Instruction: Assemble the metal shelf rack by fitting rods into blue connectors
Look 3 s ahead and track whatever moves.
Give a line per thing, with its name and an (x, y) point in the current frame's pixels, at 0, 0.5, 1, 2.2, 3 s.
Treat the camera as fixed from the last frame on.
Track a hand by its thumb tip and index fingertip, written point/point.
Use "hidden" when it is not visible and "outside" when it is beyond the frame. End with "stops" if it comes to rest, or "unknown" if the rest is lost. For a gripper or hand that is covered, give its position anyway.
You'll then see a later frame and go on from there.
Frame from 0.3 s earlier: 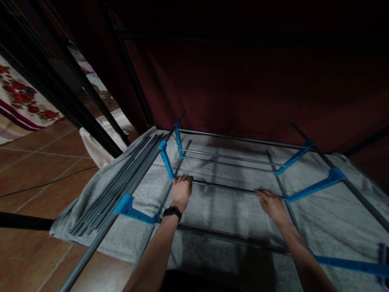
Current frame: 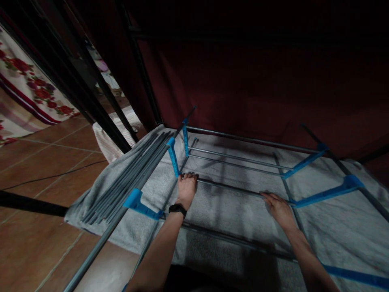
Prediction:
left hand: (194, 180)/(198, 178) (194, 180)/(198, 178) (194, 181)/(197, 178) (198, 184)/(200, 178) (205, 220)/(208, 213)

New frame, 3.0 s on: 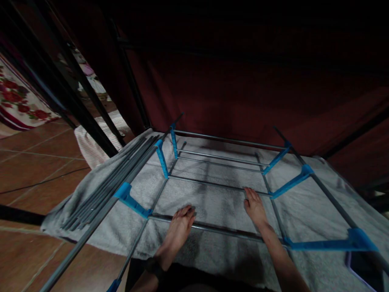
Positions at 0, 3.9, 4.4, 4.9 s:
left hand: (193, 217)/(195, 211) (65, 217)/(67, 225) unknown

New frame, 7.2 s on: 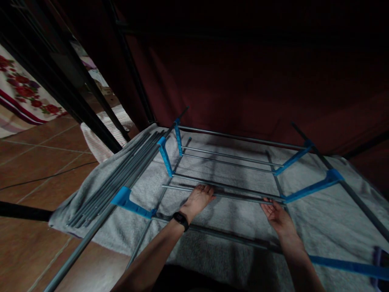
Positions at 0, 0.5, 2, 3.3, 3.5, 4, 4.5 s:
gray metal rod: (222, 195) (221, 192) (218, 180) (218, 164) (220, 161) (223, 156) (223, 154)
left hand: (214, 199)/(213, 192) (209, 194)/(219, 191) (227, 187)/(229, 186) (225, 167)/(229, 163) (228, 162)/(232, 159) (231, 157)/(237, 155) (231, 156)/(237, 153)
right hand: (271, 202)/(272, 202) (271, 202)/(271, 201) (273, 202)/(274, 202) (283, 171)/(287, 170) (291, 167)/(295, 163) (292, 161)/(292, 157) (292, 162)/(290, 158)

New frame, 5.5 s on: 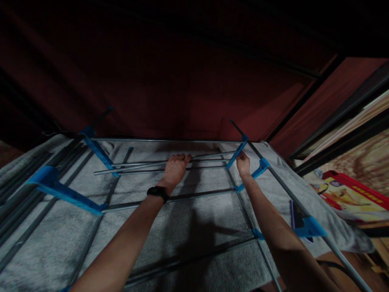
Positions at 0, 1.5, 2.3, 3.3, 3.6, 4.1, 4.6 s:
gray metal rod: (173, 163) (172, 159) (175, 158) (178, 157) (179, 156) (178, 155) (175, 156)
left hand: (183, 163)/(190, 158) (185, 160)/(191, 156) (181, 160)/(191, 154) (152, 162)/(151, 150) (112, 166)/(91, 160) (111, 157)/(107, 153) (111, 154)/(107, 153)
right hand: (237, 157)/(235, 152) (237, 158)/(235, 153) (232, 163)/(237, 154) (177, 159)/(170, 155) (179, 159)/(170, 156) (176, 159)/(169, 155) (119, 160)/(113, 157)

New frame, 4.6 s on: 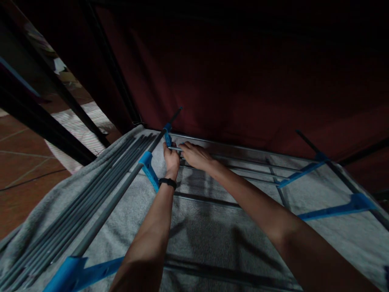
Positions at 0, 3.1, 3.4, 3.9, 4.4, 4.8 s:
metal rack frame with blue connectors: (222, 203) (218, 204) (219, 205) (225, 207) (227, 208) (229, 208)
gray metal rod: (230, 159) (233, 163) (232, 165) (230, 172) stops
left hand: (175, 146)/(173, 144) (165, 142)/(160, 144) (172, 145)/(167, 144) (178, 153)/(176, 148) stops

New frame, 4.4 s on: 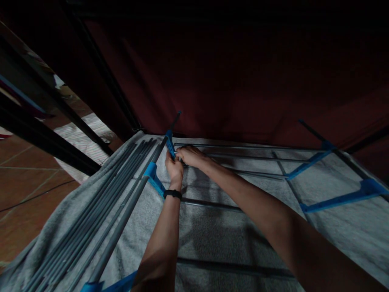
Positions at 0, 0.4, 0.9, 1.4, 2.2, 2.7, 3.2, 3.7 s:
left hand: (178, 157)/(176, 150) (179, 157)/(177, 152) (179, 156)/(175, 151) (179, 162)/(165, 152) (222, 174)/(228, 166) (225, 171)/(234, 167) (224, 169)/(234, 162) (222, 169)/(232, 163)
right hand: (177, 155)/(178, 157) (177, 156)/(179, 157) (177, 155)/(178, 158) (211, 175)/(200, 167) (299, 182)/(305, 174) (290, 177)/(289, 172) (290, 173)/(288, 174) (286, 173)/(287, 174)

